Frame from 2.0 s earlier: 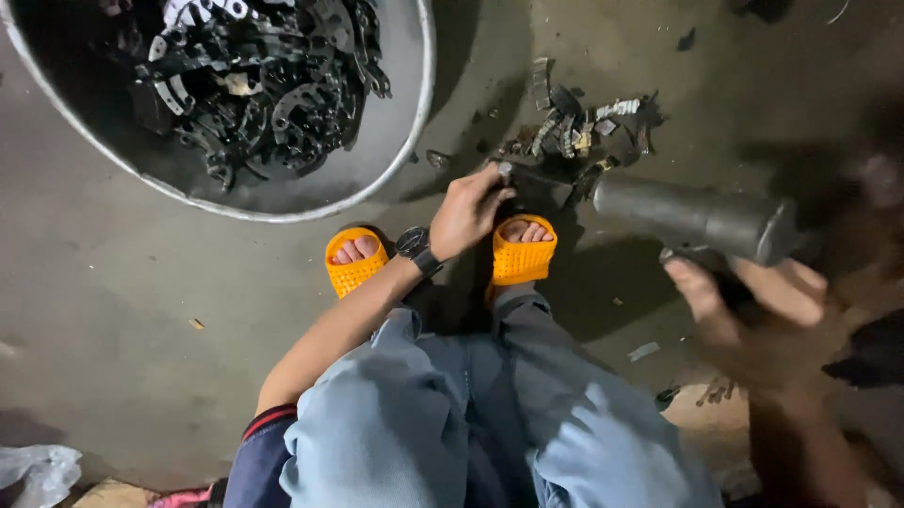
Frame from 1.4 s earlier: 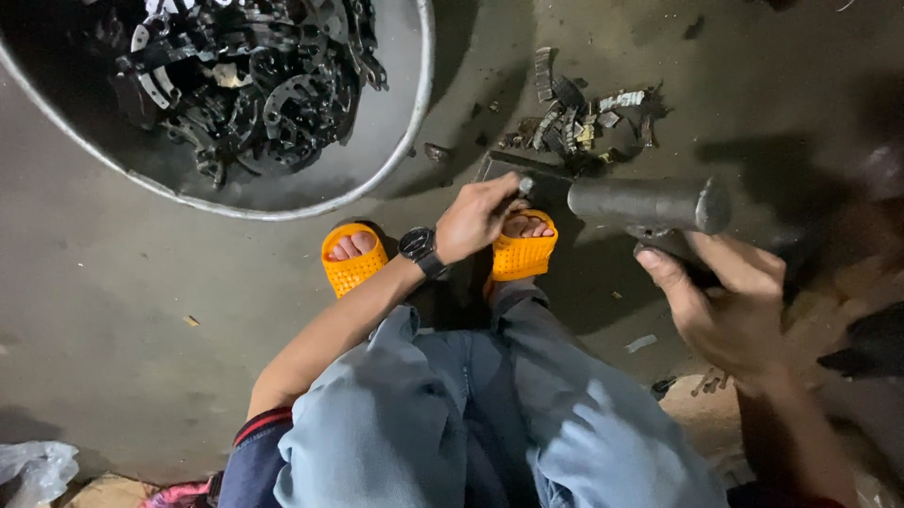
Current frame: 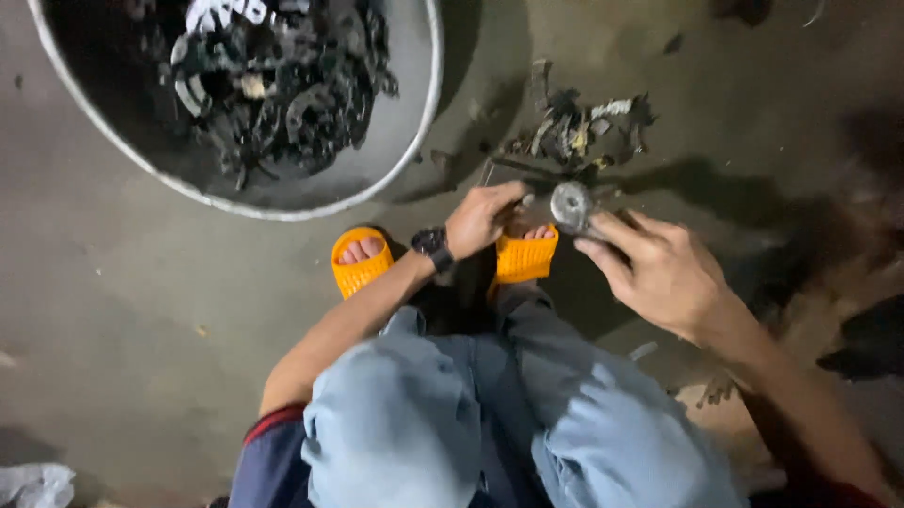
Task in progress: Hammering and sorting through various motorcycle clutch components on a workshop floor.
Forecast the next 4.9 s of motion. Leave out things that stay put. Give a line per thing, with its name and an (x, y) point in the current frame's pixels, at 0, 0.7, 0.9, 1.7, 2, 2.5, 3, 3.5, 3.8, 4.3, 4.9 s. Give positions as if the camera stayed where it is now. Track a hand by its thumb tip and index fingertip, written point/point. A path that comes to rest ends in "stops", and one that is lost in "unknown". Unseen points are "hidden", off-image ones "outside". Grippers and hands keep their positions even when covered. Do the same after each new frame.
steel-headed hammer: (572, 210) (660, 207) (660, 203) (725, 205) (667, 177) (675, 167) (701, 188) (747, 206) (668, 179) (719, 195) (704, 206)
steel chisel: (524, 200) (535, 192) (532, 191) (547, 192) (547, 186) (538, 173) (549, 183) (564, 187) (562, 196) (554, 178) (566, 193)
left hand: (516, 209)/(523, 206) (510, 209)/(542, 193) (512, 210)/(538, 192) (513, 207)/(546, 196) (510, 203)/(552, 187) (514, 193)/(547, 170) (517, 205)/(554, 182) (528, 200)/(566, 183) (526, 209)/(564, 192) (536, 192)/(546, 192) (532, 207)/(570, 196)
right hand: (584, 247)/(589, 229) (653, 250)/(653, 244) (651, 245)/(654, 250) (667, 238)/(692, 224) (666, 225)/(675, 202) (670, 222)/(672, 194) (689, 226)/(684, 238) (704, 243)/(711, 222) (675, 230)/(686, 208) (707, 235)/(712, 251) (693, 247)/(704, 241)

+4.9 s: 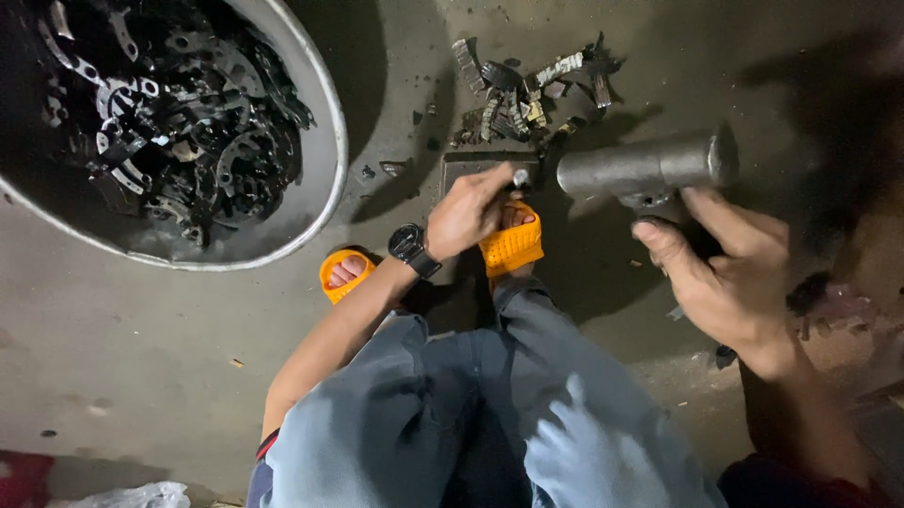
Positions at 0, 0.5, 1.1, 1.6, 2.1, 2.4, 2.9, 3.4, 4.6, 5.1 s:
steel-headed hammer: (647, 174) (671, 178) (539, 223) (634, 177) (623, 208) (625, 197) (614, 195) (608, 189) (592, 153) (586, 193)
steel chisel: (518, 179) (528, 182) (502, 201) (471, 158) (471, 190) (506, 182) (507, 192) (504, 184) (528, 175) (532, 189)
left hand: (488, 201)/(521, 183) (497, 191)/(529, 185) (490, 198)/(519, 188) (461, 181)/(479, 171) (466, 204)/(471, 204) (481, 207)/(515, 177) (506, 200)/(516, 184) (488, 202)/(511, 181) (505, 190)/(525, 176) (504, 204)/(527, 194)
right hand: (640, 224)/(657, 213) (661, 225)/(671, 232) (591, 252)/(586, 232) (635, 227)/(644, 199) (625, 248)/(640, 216) (630, 241)/(640, 207) (615, 244)/(628, 201) (611, 237)/(620, 203) (620, 214)/(618, 210) (613, 237)/(610, 203)

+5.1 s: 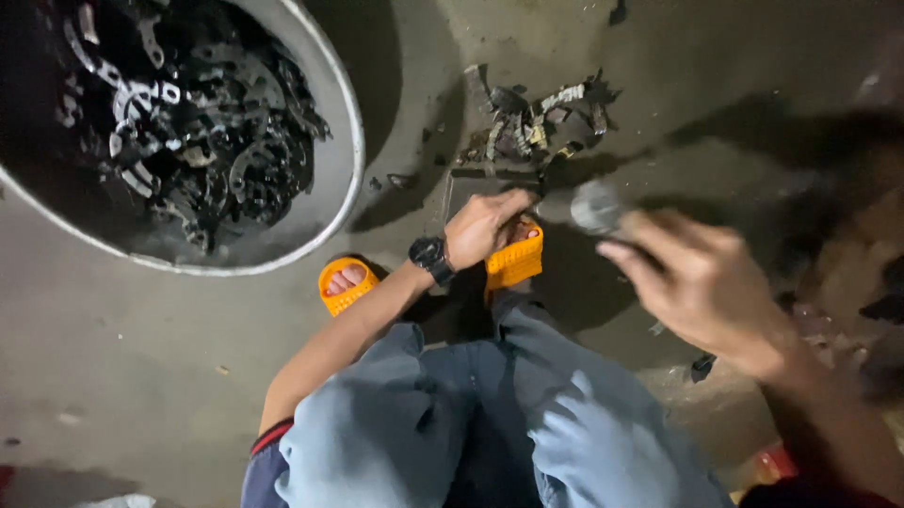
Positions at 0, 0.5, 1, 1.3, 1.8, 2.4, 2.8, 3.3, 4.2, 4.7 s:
steel-headed hammer: (593, 210) (634, 203) (667, 204) (610, 217) (640, 218) (681, 193) (635, 193) (560, 194) (570, 252) (562, 360)
steel chisel: (534, 205) (516, 183) (550, 194) (548, 210) (555, 199) (458, 160) (498, 188) (502, 191) (477, 53) (452, 108)
left hand: (506, 217)/(529, 209) (490, 207)/(519, 189) (516, 208)/(548, 199) (517, 211)/(544, 205) (522, 214)/(545, 200) (479, 184)/(479, 165) (489, 206)/(505, 194) (485, 212)/(508, 196) (452, 85)/(462, 73) (497, 214)/(510, 202)
right hand: (617, 252)/(615, 221) (638, 251)/(641, 231) (667, 246)/(686, 247) (622, 255)/(627, 231) (648, 265)/(657, 248) (670, 231)/(668, 239) (637, 242)/(644, 221) (575, 247)/(576, 213) (554, 281)/(565, 306) (545, 382)/(560, 395)

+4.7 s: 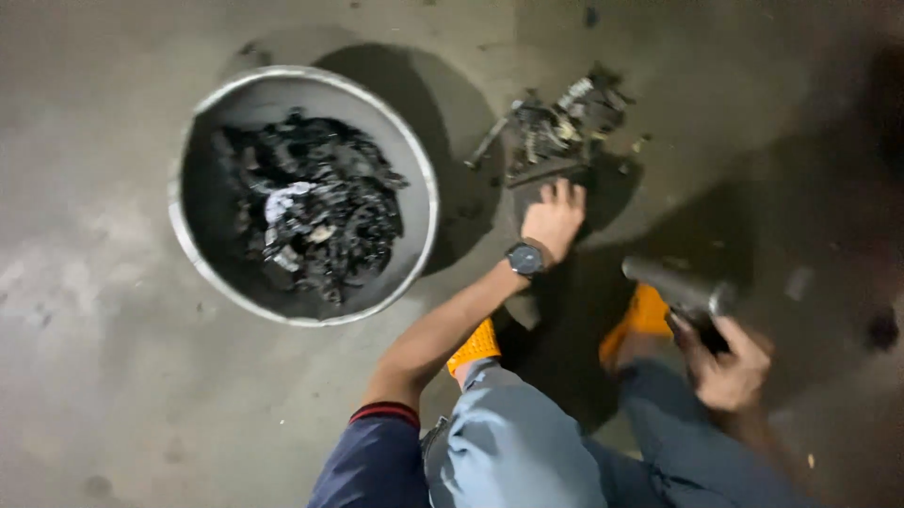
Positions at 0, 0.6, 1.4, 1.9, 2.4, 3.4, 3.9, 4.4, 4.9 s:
steel-headed hammer: (681, 292) (688, 256) (717, 273) (709, 253) (700, 239) (697, 241) (701, 244) stops
dark curved clutch shoe: (559, 188) (457, 276) hidden hidden hidden hidden hidden hidden hidden
dark curved clutch shoe: hidden hidden outside outside (571, 197) (386, 266) (421, 142) hidden hidden
silvery curved clutch shoe: hidden hidden hidden outside outside outside outside outside (550, 102)
left hand: (565, 206)/(572, 191) (460, 292)/(452, 255) outside outside (547, 200)/(535, 192) (399, 262)/(387, 271) (436, 146)/(425, 139) outside (551, 130)/(535, 154)
right hand: (673, 320)/(696, 329) (679, 282)/(682, 275) (709, 288)/(716, 291) (705, 270)/(710, 264) (694, 262)/(697, 255) (688, 264)/(698, 255) (692, 265)/(695, 257) (692, 262)/(695, 263) (695, 266)/(692, 265)

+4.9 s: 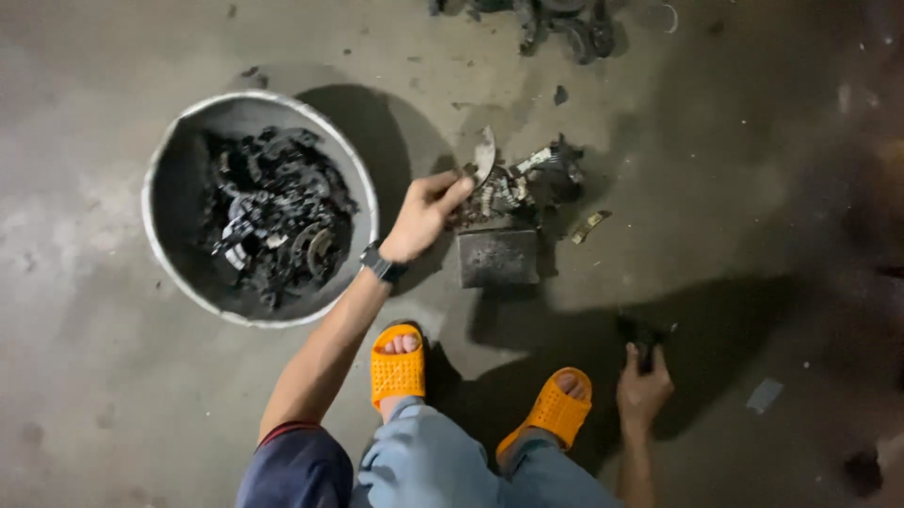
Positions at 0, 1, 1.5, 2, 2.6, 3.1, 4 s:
silvery curved clutch shoe: (482, 158) (247, 267) (247, 267) (247, 267) (247, 267) (247, 267) hidden
dark curved clutch shoe: hidden (436, 0) (429, 236) (177, 217) hidden hidden hidden
dark curved clutch shoe: hidden hidden hidden hidden outside (483, 58) hidden
left hand: (465, 182)/(453, 202) (438, 3)/(422, 2) (425, 231)/(423, 242) (224, 248)/(186, 221) (487, 41)/(506, 3) (471, 53)/(482, 43) (423, 79)/(439, 48)
right hand: (633, 349)/(632, 348) (639, 353)/(642, 354) (638, 350)/(661, 351) (630, 350)/(637, 346) (630, 351)/(645, 357) (629, 350)/(639, 355) (623, 354)/(627, 353)

